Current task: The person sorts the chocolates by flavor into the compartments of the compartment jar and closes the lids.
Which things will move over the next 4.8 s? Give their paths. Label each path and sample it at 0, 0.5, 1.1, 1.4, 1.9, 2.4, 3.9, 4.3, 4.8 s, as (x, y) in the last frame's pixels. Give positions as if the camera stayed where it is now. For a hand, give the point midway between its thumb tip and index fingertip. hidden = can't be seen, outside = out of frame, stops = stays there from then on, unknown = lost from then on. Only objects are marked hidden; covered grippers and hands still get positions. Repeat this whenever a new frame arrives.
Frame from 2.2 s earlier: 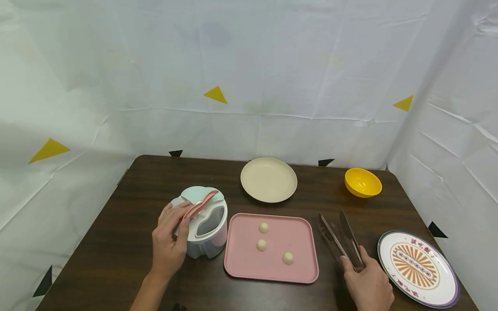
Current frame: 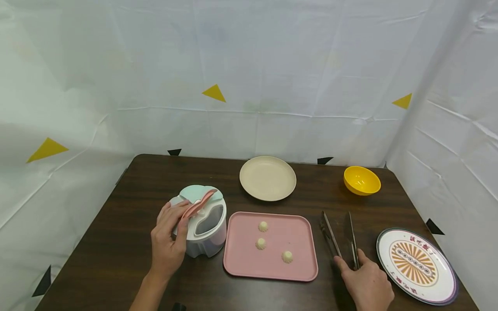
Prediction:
left hand: (194, 208) (195, 209) (194, 209) (195, 209) (195, 209) (198, 213) (203, 219) stops
right hand: (345, 248) (337, 233) (261, 219) (239, 210) (221, 201) (220, 202) (222, 213) stops

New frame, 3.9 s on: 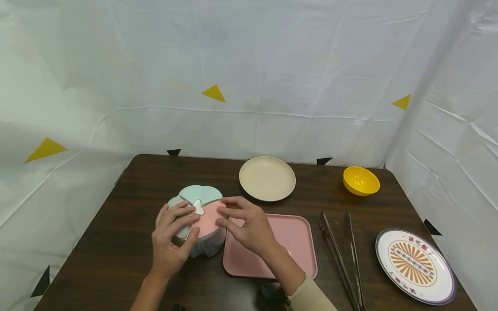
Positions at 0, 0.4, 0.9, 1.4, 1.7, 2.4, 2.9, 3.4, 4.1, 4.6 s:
left hand: (203, 220) (203, 220) (202, 220) (194, 219) (191, 223) (192, 226) (194, 230) (203, 228) stops
right hand: (221, 213) (222, 213) (220, 215) (210, 228) (218, 219) (209, 230) (220, 217) (223, 217) (224, 215) (225, 213)

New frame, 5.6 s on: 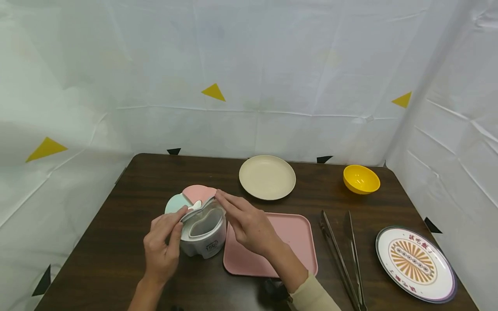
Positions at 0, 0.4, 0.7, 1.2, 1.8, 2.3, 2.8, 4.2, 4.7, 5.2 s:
metal tongs: (346, 254) (346, 254) (346, 254) (346, 254) (346, 254) (345, 249) (348, 250) (326, 266) (325, 263) (315, 246)
white chocolate ball: (287, 255) (287, 255) (287, 255) (287, 255) (287, 255) (287, 255) (287, 255) (287, 255) (286, 254) (271, 235)
right hand: (225, 204) (223, 203) (224, 205) (261, 214) (331, 227) (341, 243) (344, 244) (314, 261) (313, 258) (305, 245)

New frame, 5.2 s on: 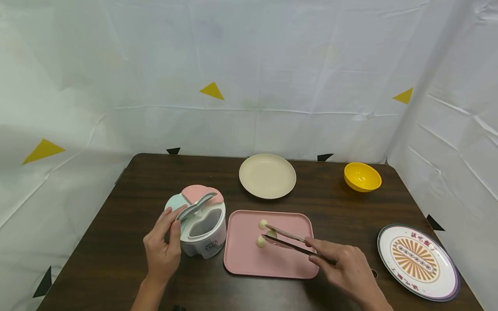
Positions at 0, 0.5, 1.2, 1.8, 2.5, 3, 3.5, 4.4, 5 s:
metal tongs: (313, 250) (274, 235) (249, 231) (251, 231) (287, 242) (294, 247) (295, 248) (281, 232) (253, 229)
white chocolate ball: (271, 235) (230, 222) (209, 218) hidden hidden hidden hidden hidden hidden
white chocolate ball: (261, 242) (261, 242) (261, 242) (261, 242) (261, 242) (261, 242) (261, 239) (241, 217) (211, 218)
right hand: (306, 245) (272, 233) (249, 227) (249, 227) (282, 238) (288, 245) (289, 244) (278, 230) (251, 227)

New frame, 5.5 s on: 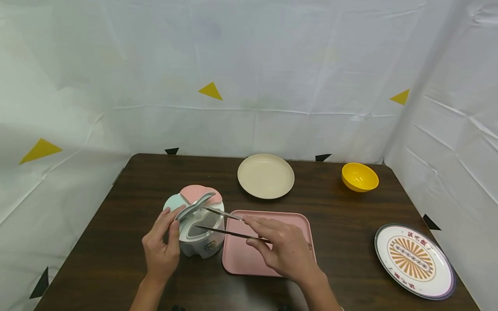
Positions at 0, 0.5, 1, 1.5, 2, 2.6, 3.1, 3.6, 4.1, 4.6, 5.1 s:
metal tongs: (252, 231) (267, 230) (288, 229) (292, 234) (294, 234) (294, 231) (277, 228) (253, 230) (250, 231) (258, 231) (286, 232)
white chocolate ball: (261, 224) (261, 224) (261, 224) (261, 224) (263, 223) (259, 218) (235, 214) (211, 219) (207, 221) hidden hidden
right hand: (248, 227) (260, 225) (280, 224) (285, 229) (286, 229) (286, 227) (271, 225) (249, 228) (245, 229) (250, 227) (278, 227)

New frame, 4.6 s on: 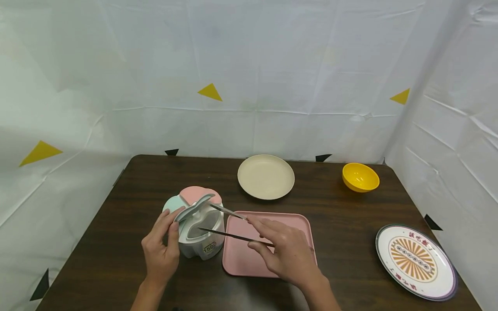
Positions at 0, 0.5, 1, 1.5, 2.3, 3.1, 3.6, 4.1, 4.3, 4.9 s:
metal tongs: (256, 233) (285, 234) (324, 241) (354, 252) stops
right hand: (250, 228) (278, 228) (321, 233) (350, 241) (349, 244) (348, 244) (350, 243) (312, 220) (279, 216) (218, 204)

